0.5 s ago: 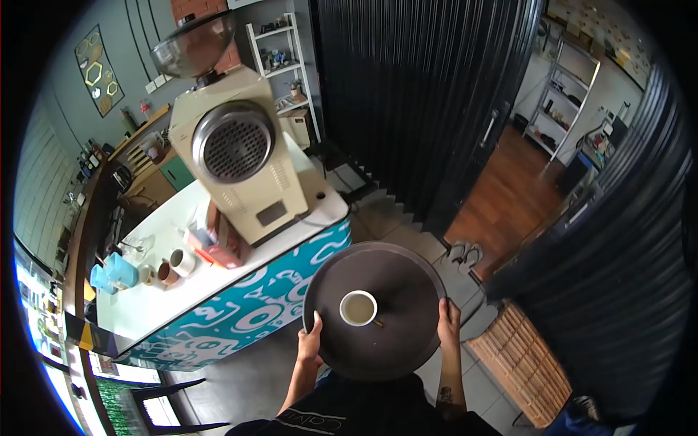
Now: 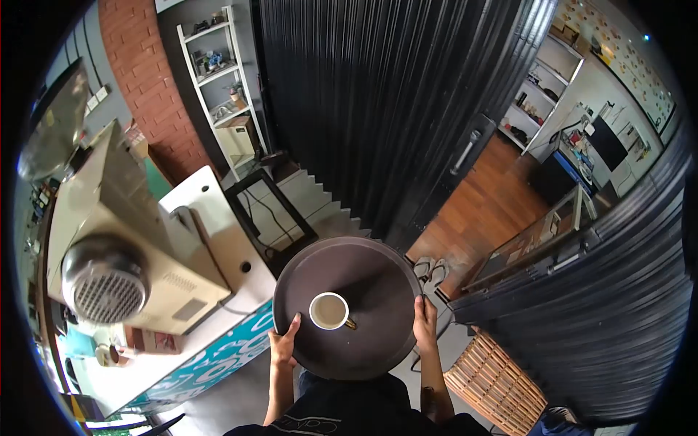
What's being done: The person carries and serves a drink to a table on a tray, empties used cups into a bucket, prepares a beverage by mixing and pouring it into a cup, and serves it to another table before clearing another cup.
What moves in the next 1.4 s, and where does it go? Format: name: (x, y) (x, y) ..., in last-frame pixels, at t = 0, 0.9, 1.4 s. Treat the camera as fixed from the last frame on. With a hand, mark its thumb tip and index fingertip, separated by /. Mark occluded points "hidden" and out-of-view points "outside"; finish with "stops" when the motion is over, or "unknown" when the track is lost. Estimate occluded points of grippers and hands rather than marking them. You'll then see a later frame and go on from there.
round brown serving tray: (349, 308) (324, 151) (287, 130)
white cup with gold handle: (329, 311) (316, 156) (279, 135)
left hand: (298, 317)/(299, 316) (296, 172)/(297, 176) (265, 143)/(266, 149)
right hand: (419, 296)/(416, 308) (362, 125)/(363, 134) (315, 107)/(316, 113)

